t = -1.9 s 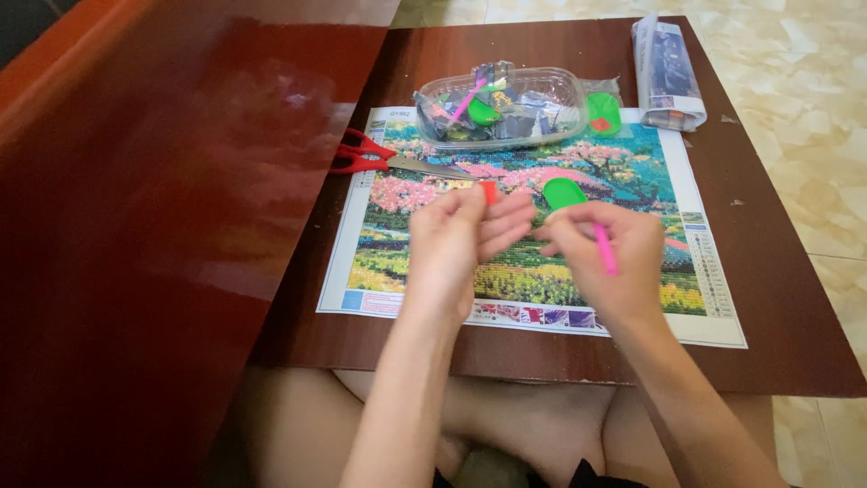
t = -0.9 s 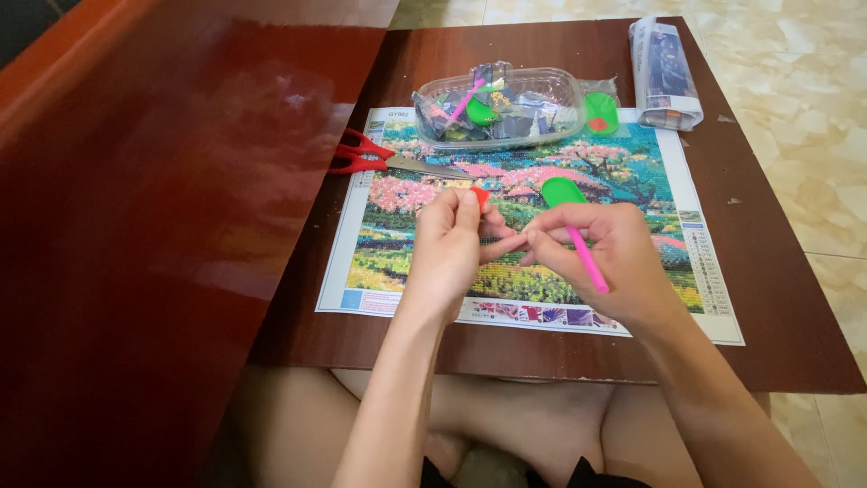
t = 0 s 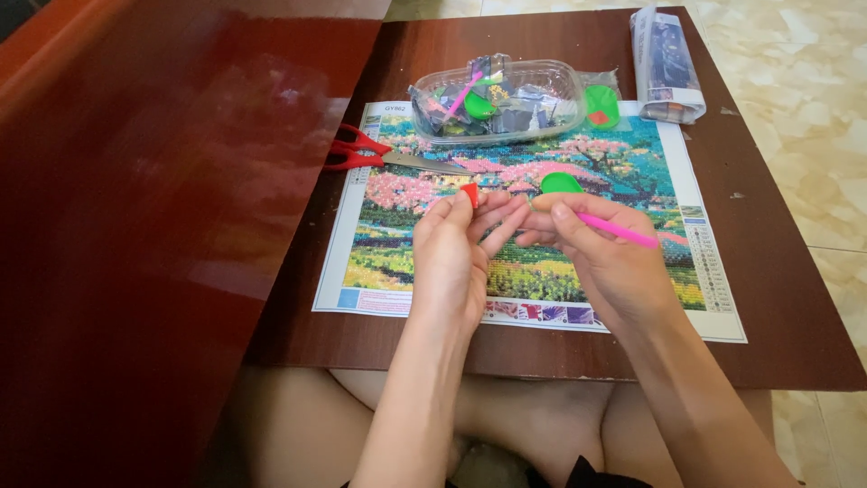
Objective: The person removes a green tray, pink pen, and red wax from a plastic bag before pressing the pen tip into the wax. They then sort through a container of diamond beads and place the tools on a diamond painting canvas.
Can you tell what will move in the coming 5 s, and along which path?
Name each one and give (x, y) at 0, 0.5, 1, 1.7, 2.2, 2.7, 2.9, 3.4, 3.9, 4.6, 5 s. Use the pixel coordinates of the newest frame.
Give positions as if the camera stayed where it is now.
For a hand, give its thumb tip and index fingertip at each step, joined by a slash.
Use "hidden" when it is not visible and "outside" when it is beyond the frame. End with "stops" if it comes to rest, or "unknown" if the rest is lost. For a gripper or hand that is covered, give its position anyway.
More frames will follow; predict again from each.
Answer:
red wax square: (469, 194) (451, 192) (459, 193) (470, 195) (482, 210) hidden hidden hidden (505, 243) (530, 209) (516, 212)
pink applicator pen: (610, 228) (649, 239) (661, 228) (631, 248) (624, 239) (606, 226) (612, 248) (599, 247) (648, 246) (608, 252) (645, 211)
left hand: (455, 191)/(478, 198) (437, 191)/(459, 196) (445, 192)/(467, 196) (458, 188)/(477, 201) (497, 204)/(481, 200) (531, 200)/(534, 242) (544, 204)/(548, 228) (492, 218)/(506, 206) (505, 206)/(521, 198) (519, 211)/(517, 200) (518, 214)/(505, 195)
right hand: (551, 208)/(533, 199) (610, 190)/(589, 183) (606, 191)/(594, 182) (594, 217)/(581, 222) (621, 216)/(583, 201) (551, 212)/(544, 233) (544, 205)/(559, 253) (546, 229)/(522, 231) (585, 251)/(600, 257) (567, 224)/(573, 214) (613, 192)/(571, 185)

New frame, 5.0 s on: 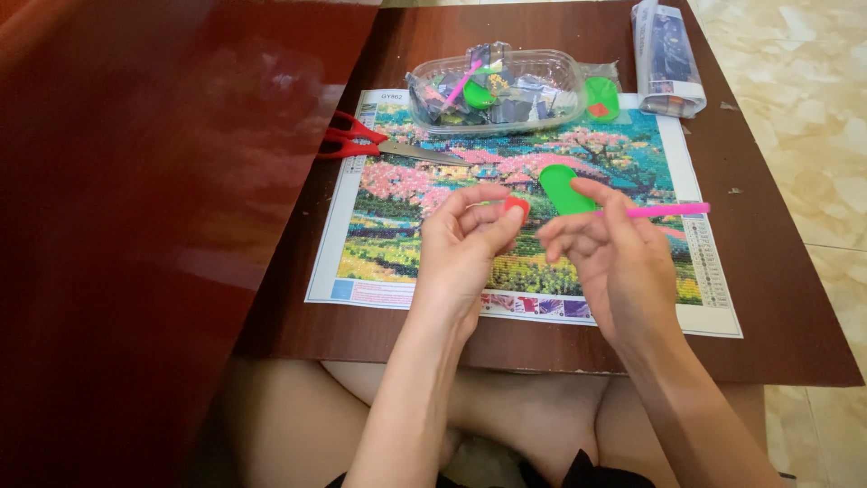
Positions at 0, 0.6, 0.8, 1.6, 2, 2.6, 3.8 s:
red wax square: (516, 209) (514, 222) (515, 223) (508, 229) (484, 227) (490, 216) hidden
left hand: (519, 211)/(506, 191) (514, 220)/(525, 207) (512, 217)/(523, 208) (525, 233)/(523, 211) (499, 222)/(507, 211) (499, 215)/(501, 197) (471, 210)/(459, 204)
right hand: (616, 191)/(573, 183) (591, 196)/(567, 197) (590, 197)/(579, 203) (602, 187)/(580, 200) (601, 186)/(581, 202) (599, 189)/(578, 206) (591, 191)/(570, 215)

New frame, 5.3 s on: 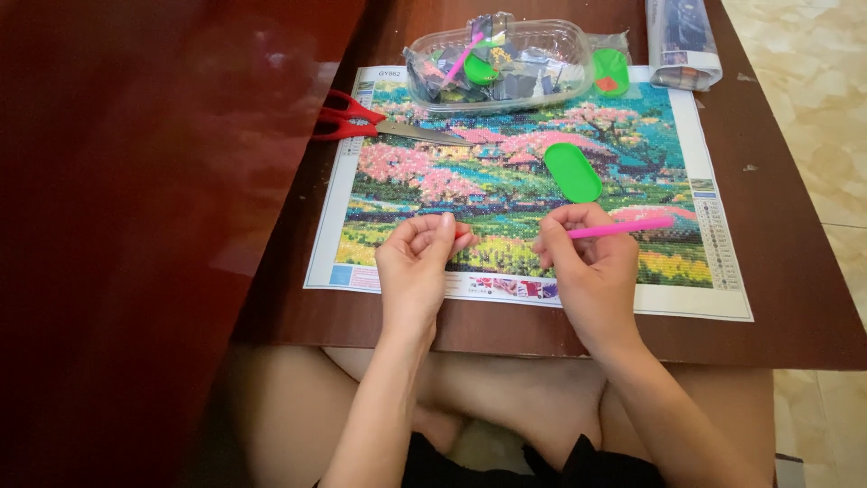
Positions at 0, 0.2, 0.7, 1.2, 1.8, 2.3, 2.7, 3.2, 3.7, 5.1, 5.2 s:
red wax square: (462, 232) (460, 233) (467, 246) (454, 236) (476, 204) (474, 215) (458, 211) (469, 214) (471, 214) (468, 218) (470, 211)
pink applicator pen: (610, 229) (611, 230) (604, 231) (611, 242) (607, 201) (557, 242) (657, 255) (604, 233) (602, 221) (630, 177) (616, 165)
left hand: (448, 217)/(450, 221) (444, 218)/(450, 220) (451, 240)/(461, 226) (445, 229)/(442, 223) (468, 194)/(468, 185) (466, 207)/(470, 200) (449, 203)/(453, 198) (458, 206)/(463, 202) (463, 206)/(465, 202) (456, 205)/(460, 200) (458, 185)/(462, 181)
right hand: (547, 224)/(540, 234) (549, 224)/(542, 234) (548, 225)/(541, 233) (557, 216)/(540, 218) (563, 182)/(546, 188) (534, 214)/(520, 219) (635, 217)/(628, 213) (597, 217)/(603, 220) (583, 218)/(605, 217) (632, 210)/(614, 164) (628, 210)/(603, 153)

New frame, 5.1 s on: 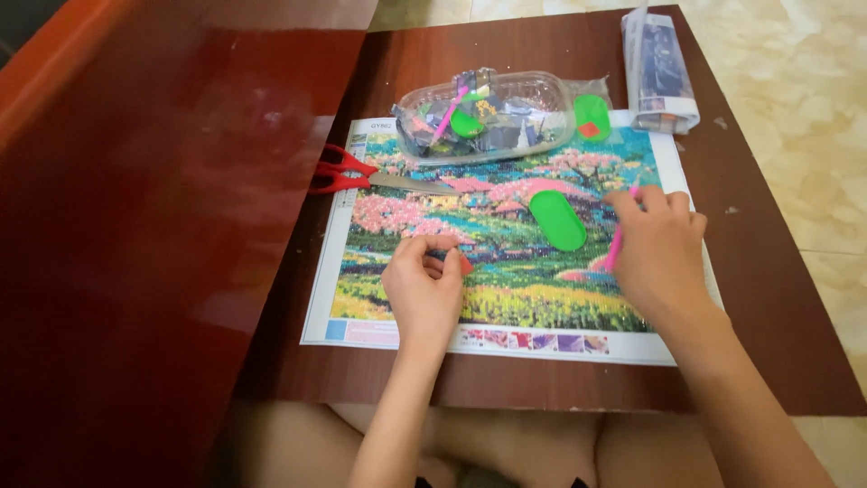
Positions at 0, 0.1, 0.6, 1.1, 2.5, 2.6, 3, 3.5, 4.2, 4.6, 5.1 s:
pink applicator pen: (620, 233) (605, 223) (585, 198) (563, 171) stops
green tray with beads: (465, 123) (465, 123) (465, 123) (465, 123) (465, 123) (465, 123) (465, 123) (465, 123) (465, 123) (465, 123) (480, 105)
strip of silvery bead packets: (513, 126) (513, 126) (508, 92) (515, 80) (531, 87) (522, 83) (509, 84) (551, 83) (558, 81) (572, 95) (572, 95)
left hand: (452, 256)/(456, 250) (453, 237)/(457, 233) (457, 122)/(457, 117) (452, 115)/(453, 105) (451, 86)/(482, 79) (462, 82)/(483, 67) (484, 100)/(482, 90) (410, 117)/(408, 107) (436, 114)/(450, 92) (458, 123)/(437, 125) (445, 128)/(432, 115)
right hand: (629, 246)/(608, 202) (626, 246)/(596, 192) (491, 138)/(531, 133) (536, 108)/(541, 105) (563, 98)/(560, 97) (562, 100)/(559, 100) (548, 87)/(543, 92) (572, 90)/(582, 87) (575, 92)/(588, 45) (506, 111)/(524, 101) (482, 129)/(521, 118)

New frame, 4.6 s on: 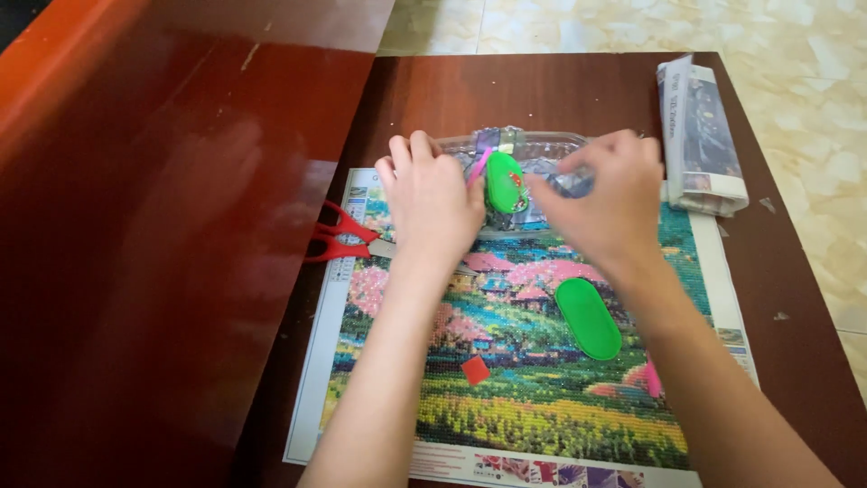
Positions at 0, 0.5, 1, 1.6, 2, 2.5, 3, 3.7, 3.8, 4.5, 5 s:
green tray with beads: (505, 183) (510, 176) (545, 166) (560, 164) stops
left hand: (478, 183)/(453, 182) (462, 186)/(448, 171) (472, 186)/(463, 192) (496, 182)/(490, 184) (460, 201)/(459, 189) (468, 202)/(469, 186) (485, 204)/(475, 178) (459, 196)/(461, 187) (459, 196)/(461, 189) (460, 200)/(468, 199) (461, 204)/(469, 204)
right hand: (539, 180)/(562, 172) (506, 193)/(552, 184) (544, 184)/(583, 174) (509, 184)/(525, 146) (543, 172)/(554, 167) (568, 163)/(567, 154) (501, 180)/(525, 154) (529, 162)/(502, 123) (532, 161)/(498, 152) (499, 198)/(502, 184) (532, 162)/(533, 157)

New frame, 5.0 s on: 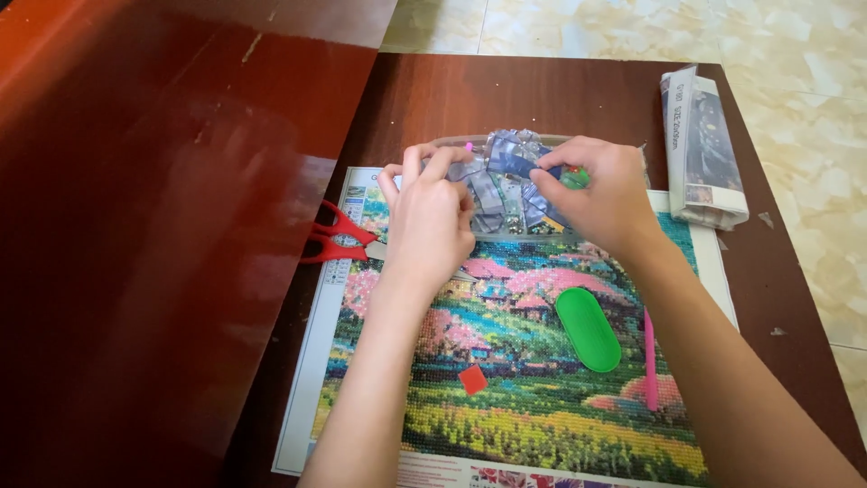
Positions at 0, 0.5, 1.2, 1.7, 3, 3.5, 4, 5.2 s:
small packet of dark green beads: hidden (516, 201) (569, 256) (602, 381) (784, 371) (771, 381) (766, 381) (655, 324)
left hand: (462, 215)/(470, 217) (490, 172)/(486, 185) (511, 208)/(517, 213) (559, 389)/(556, 373) (565, 472)/(574, 440) (613, 448)/(592, 413) (651, 474)/(572, 385) (552, 331)/(543, 304)
right hand: (536, 176)/(537, 170) (544, 182)/(525, 145) (598, 264)/(595, 261) (623, 375)/(636, 348) (761, 398)/(748, 382) (749, 404)/(734, 394) (743, 402)/(731, 389) (663, 355)/(674, 374)

